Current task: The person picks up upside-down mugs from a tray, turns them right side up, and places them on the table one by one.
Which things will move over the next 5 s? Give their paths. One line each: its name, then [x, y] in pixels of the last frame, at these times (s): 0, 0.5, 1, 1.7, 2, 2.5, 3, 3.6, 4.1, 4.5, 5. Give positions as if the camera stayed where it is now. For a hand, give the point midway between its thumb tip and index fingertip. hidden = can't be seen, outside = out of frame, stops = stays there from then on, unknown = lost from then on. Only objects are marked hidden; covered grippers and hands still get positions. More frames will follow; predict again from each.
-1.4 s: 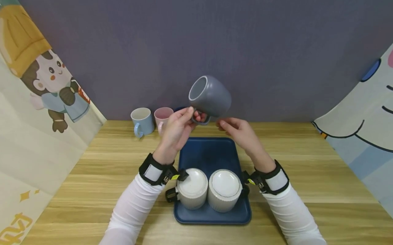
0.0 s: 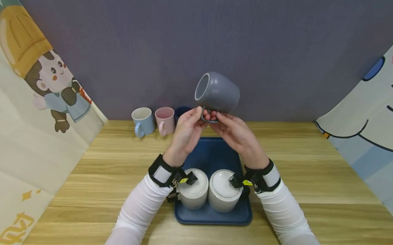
gray mug with white interior: [217, 93] [218, 92] [217, 92] [217, 97] [215, 97] [218, 99] [220, 97] [228, 92] [234, 91] [233, 94] [229, 100]
left hand: [204, 110] [206, 110] [208, 110] [209, 112] [210, 115] [211, 117] [199, 112] [190, 114] [184, 122] [176, 128] [173, 134]
right hand: [217, 113] [220, 111] [223, 108] [224, 109] [226, 108] [229, 109] [233, 108] [241, 102] [245, 102] [243, 105] [236, 109]

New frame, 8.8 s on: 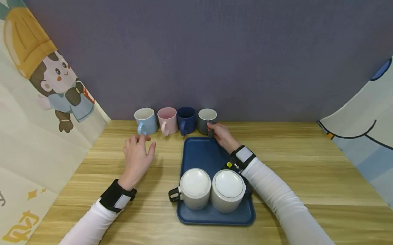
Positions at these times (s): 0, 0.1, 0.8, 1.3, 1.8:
right hand: [210, 125] [210, 125] [212, 125] [220, 120] [224, 122]

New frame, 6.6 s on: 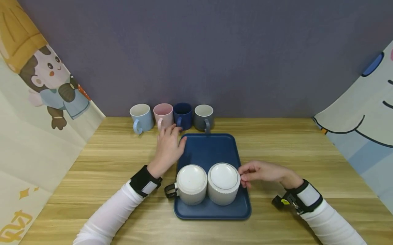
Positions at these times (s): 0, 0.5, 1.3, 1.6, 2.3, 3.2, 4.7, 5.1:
white ribbed mug with black rim and handle: [223, 184] [224, 177] [225, 155] [223, 147] [215, 134] [216, 107] [199, 105] [197, 107]
left hand: [184, 133] [182, 129] [184, 123] [185, 122] [184, 123] [186, 120] [195, 125] [190, 122]
right hand: [244, 184] [245, 175] [248, 156] [246, 149] [238, 139] [237, 119] [212, 117] [206, 121]

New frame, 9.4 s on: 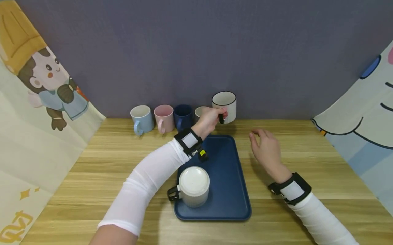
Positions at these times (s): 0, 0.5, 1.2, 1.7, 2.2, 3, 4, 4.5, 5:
white ribbed mug with black rim and handle: [224, 108] [226, 110] [226, 114] [225, 117] [225, 117] stops
left hand: [230, 109] [232, 111] [234, 115] [233, 119] [233, 121] [227, 118] [187, 132] [178, 153] [179, 177]
right hand: [255, 133] [268, 136] [271, 135] [270, 136] [270, 136] [268, 136] [258, 139] [252, 139] [246, 139]

